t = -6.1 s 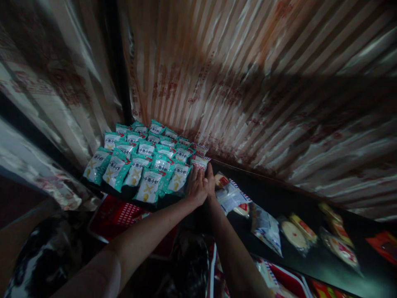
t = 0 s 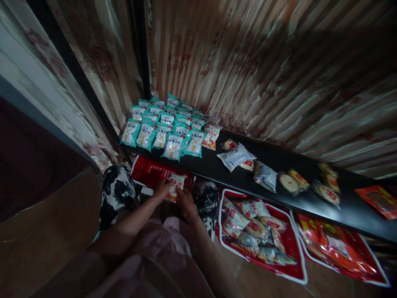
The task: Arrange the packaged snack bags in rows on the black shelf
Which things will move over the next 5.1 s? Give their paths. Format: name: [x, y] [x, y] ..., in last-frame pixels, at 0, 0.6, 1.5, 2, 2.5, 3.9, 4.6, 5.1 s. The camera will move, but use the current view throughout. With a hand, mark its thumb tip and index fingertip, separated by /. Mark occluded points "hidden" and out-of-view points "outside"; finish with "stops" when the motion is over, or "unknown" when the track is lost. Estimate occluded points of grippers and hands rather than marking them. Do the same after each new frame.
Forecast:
white and orange snack bag: [175, 186] [176, 189] [184, 183] [187, 183] [194, 180] [198, 175] [202, 177] [208, 175]
left hand: [176, 179]/[173, 183] [173, 176]/[176, 184] [175, 170]/[180, 179] [177, 173]/[178, 174] [183, 172]/[186, 174] [200, 168]/[200, 171] [200, 166]/[203, 172] [208, 168]/[207, 171]
right hand: [177, 185]/[176, 188] [178, 191]/[178, 187] [184, 191]/[187, 183] [187, 191]/[192, 182] [190, 192]/[201, 179] [204, 190]/[203, 182] [211, 188]/[210, 181] [216, 189]/[214, 182]

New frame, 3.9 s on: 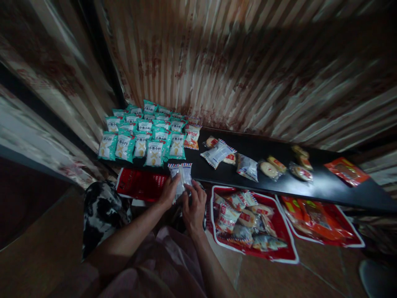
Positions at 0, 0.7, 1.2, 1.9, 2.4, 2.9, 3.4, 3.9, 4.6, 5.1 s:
white and orange snack bag: [181, 180] [185, 180] [191, 177] [203, 175] [206, 168] [204, 154] [205, 142] [198, 143] [194, 141] [194, 141]
left hand: [181, 172]/[183, 174] [181, 171]/[187, 175] [189, 170]/[190, 172] [200, 174]/[200, 169] [198, 178]/[200, 166] [199, 165]/[199, 153] [204, 155]/[203, 143] [198, 152]/[198, 144] [194, 150]/[194, 145] [191, 158]/[196, 149]
right hand: [187, 193]/[186, 186] [194, 190]/[194, 183] [199, 190]/[198, 183] [196, 186]/[207, 176] [205, 177]/[211, 173] unknown

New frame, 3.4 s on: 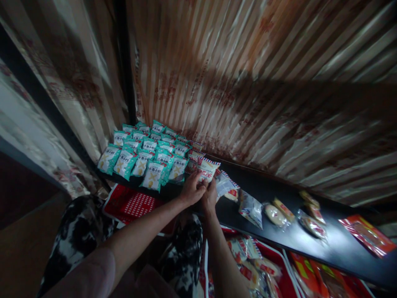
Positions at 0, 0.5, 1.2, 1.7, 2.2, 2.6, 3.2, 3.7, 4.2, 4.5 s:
white and orange snack bag: [207, 172] [199, 170] [195, 168] stops
teal and white snack bag: [153, 175] [153, 175] [153, 175] [153, 175] [153, 173] [155, 168] stops
left hand: [204, 187]/[205, 173] [198, 182]/[199, 172] [194, 179]/[194, 172] [190, 187]/[196, 177] [159, 183]/[155, 169] [160, 177]/[153, 164] stops
right hand: [207, 179]/[206, 176] [200, 177]/[200, 175] [196, 175]/[202, 168] [196, 174]/[203, 168] [192, 172]/[202, 167] [193, 172]/[203, 167] [191, 173]/[200, 166] [189, 173]/[199, 166] [191, 171]/[201, 166] [192, 172]/[203, 167]

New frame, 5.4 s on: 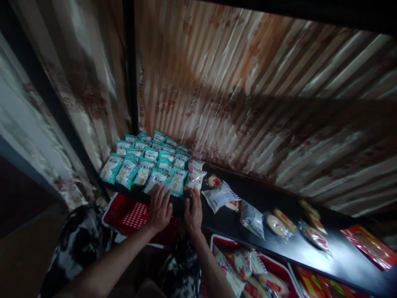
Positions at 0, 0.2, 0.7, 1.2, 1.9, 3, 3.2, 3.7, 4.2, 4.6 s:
teal and white snack bag: [157, 181] [156, 183] [156, 182] [166, 184] [177, 184] stops
left hand: [169, 203]/[171, 190] [177, 214]/[182, 202] [158, 194]/[152, 181] [164, 197]/[159, 184] [171, 200]/[174, 188] [171, 199]/[172, 188] [169, 200]/[172, 188] [170, 199]/[175, 188] [171, 164]/[172, 155] [172, 161]/[172, 156]
right hand: [189, 200]/[190, 190] [188, 206]/[188, 196] [179, 204]/[178, 196] [170, 201]/[169, 191] [177, 194]/[183, 185] [174, 194]/[187, 184] [174, 192]/[187, 183] [176, 190]/[186, 181] stops

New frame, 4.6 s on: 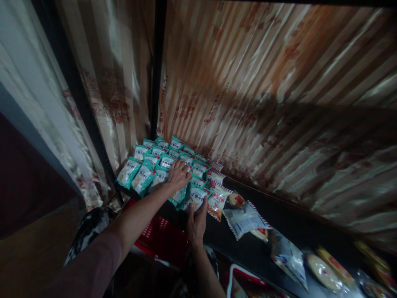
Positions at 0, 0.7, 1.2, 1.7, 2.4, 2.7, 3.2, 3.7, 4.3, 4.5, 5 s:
left hand: [190, 172]/[190, 167] [185, 176]/[187, 167] [160, 191]/[159, 180] [161, 192]/[156, 178] unknown
right hand: [193, 205]/[205, 197] [192, 205]/[206, 197] [192, 205]/[204, 197] [192, 204]/[204, 197] [191, 204]/[203, 197] [191, 205]/[204, 197] [193, 209]/[206, 200] [194, 211]/[204, 201] [194, 213]/[204, 203] [199, 216]/[207, 205] [217, 222]/[221, 212]

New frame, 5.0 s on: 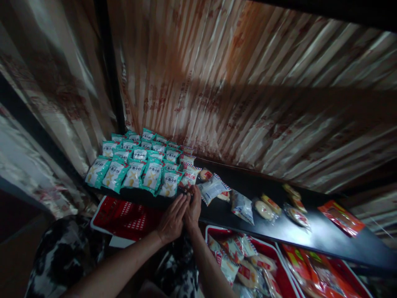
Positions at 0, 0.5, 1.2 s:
left hand: [181, 216]/[189, 202] [189, 210]/[196, 196] [205, 204]/[204, 192]
right hand: [189, 195]/[193, 186] [206, 192]/[214, 186] [214, 196]/[221, 195]

